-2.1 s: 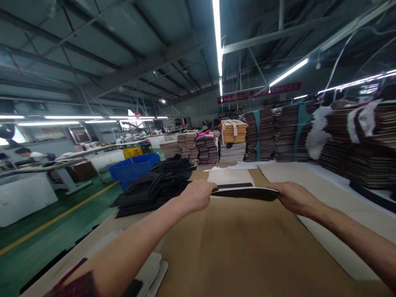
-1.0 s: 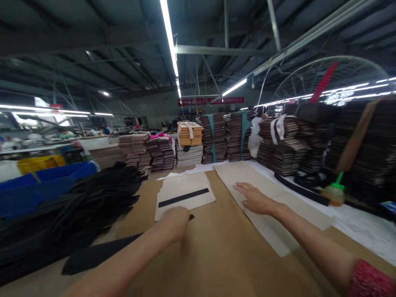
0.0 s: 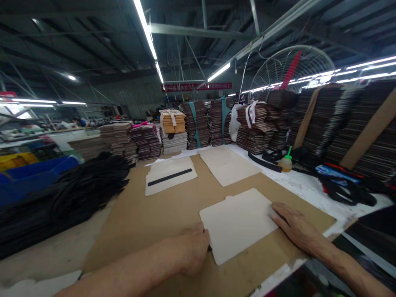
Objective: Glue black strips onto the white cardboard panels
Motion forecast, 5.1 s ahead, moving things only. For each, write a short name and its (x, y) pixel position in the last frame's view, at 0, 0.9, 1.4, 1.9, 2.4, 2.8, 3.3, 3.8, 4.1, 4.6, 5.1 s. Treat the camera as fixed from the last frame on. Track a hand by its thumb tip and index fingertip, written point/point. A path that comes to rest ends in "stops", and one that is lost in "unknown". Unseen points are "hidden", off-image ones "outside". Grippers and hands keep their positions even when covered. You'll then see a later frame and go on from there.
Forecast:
white cardboard panel: (239, 223) (223, 248) stops
black strip: hidden hidden (235, 285) (219, 244) (221, 240) (220, 240) (219, 241) (226, 247) (224, 243) stops
bunch of black strips: (207, 244) outside outside outside (163, 292) (165, 292) (164, 295) outside outside outside outside
left hand: (195, 271)/(215, 242) outside outside (188, 257)/(182, 267) (191, 251)/(184, 256) (193, 249)/(186, 256) (191, 251)/(186, 258) (191, 276)/(191, 284) (186, 260)/(185, 263) (185, 260)/(184, 260) (185, 261)/(184, 259)
right hand: (273, 216)/(271, 207) (231, 290)/(215, 269) (263, 254)/(266, 259) (253, 228)/(254, 227) (253, 225)/(253, 223) (253, 225)/(252, 224) (254, 225)/(252, 224) (256, 228)/(255, 231) stops

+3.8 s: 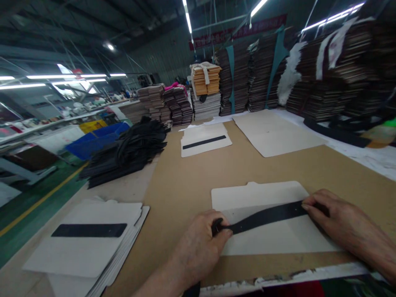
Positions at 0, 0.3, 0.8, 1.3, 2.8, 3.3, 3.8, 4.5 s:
white cardboard panel: (267, 219) (267, 219) (267, 219) (267, 219) (262, 229) (257, 217) (207, 140) (204, 145)
black strip: (266, 216) (262, 211) (262, 211) (262, 211) (259, 226) (256, 218) (208, 143) (204, 144)
bunch of black strips: (201, 268) (199, 261) (194, 258) (194, 260) hidden hidden hidden (146, 175)
left hand: (229, 233)/(229, 238) (222, 216)/(221, 219) (220, 216)/(219, 215) (220, 216)/(219, 215) (215, 240)/(223, 229) (214, 231)/(217, 229) (169, 155)/(182, 153) (182, 161)/(186, 156)

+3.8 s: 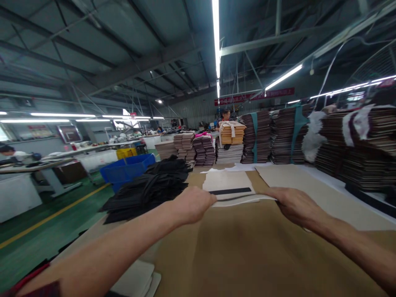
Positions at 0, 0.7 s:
white cardboard panel: (243, 200) (230, 198)
black strip: (240, 200) (229, 195)
right hand: (272, 194)/(254, 189) (253, 205)/(241, 196)

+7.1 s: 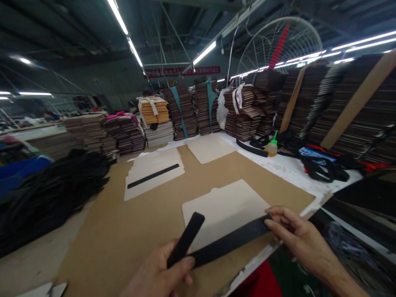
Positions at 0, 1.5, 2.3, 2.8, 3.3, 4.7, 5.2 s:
black strip: (230, 242) (218, 209) (219, 209) (221, 209) (222, 209) stops
right hand: (266, 221)/(265, 216) (250, 193)/(250, 191) (250, 193)/(250, 192) (251, 195)/(251, 197) stops

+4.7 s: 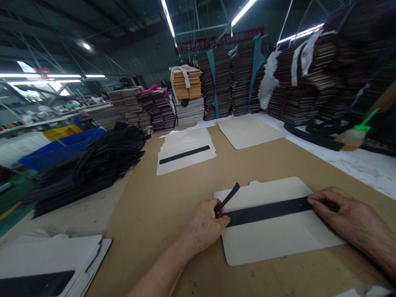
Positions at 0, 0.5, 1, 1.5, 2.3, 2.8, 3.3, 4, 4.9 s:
white cardboard panel: (272, 218) (272, 218) (272, 218) (273, 219) (275, 249) (270, 247) (221, 157) (184, 162) (183, 160)
black strip: (268, 211) (268, 211) (267, 210) (271, 209) (271, 242) (269, 245) (214, 191) (181, 159) (182, 158)
bunch of black strips: (220, 207) (221, 205) (225, 203) (204, 239) (200, 256) (177, 242) (156, 176) (146, 180) (214, 149)
left hand: (227, 219)/(225, 218) (226, 219)/(225, 217) (225, 218)/(225, 217) (225, 222)/(241, 222) (238, 290)/(231, 239) (229, 256)/(229, 247) (166, 179)/(176, 172) (159, 176)/(167, 167) (212, 153)/(213, 154)
right hand: (313, 201)/(312, 203) (312, 201)/(311, 203) (311, 201)/(310, 203) (323, 206)/(302, 198) unknown

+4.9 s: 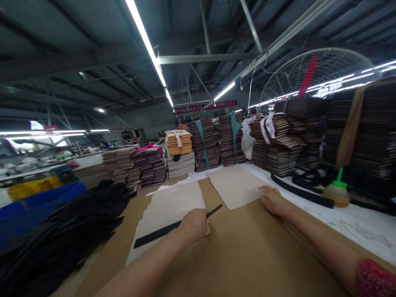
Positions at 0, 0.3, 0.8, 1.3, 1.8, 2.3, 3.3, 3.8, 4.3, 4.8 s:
white cardboard panel: (241, 191) (242, 190) (262, 221) outside hidden hidden hidden hidden hidden hidden
bunch of black strips: (207, 214) (230, 205) (221, 257) hidden hidden hidden hidden hidden hidden hidden
left hand: (205, 221)/(206, 221) (230, 214)/(226, 208) (233, 262)/(235, 244) unknown
right hand: (263, 198)/(257, 189) (266, 187)/(267, 185) (292, 208)/(289, 211) outside unknown

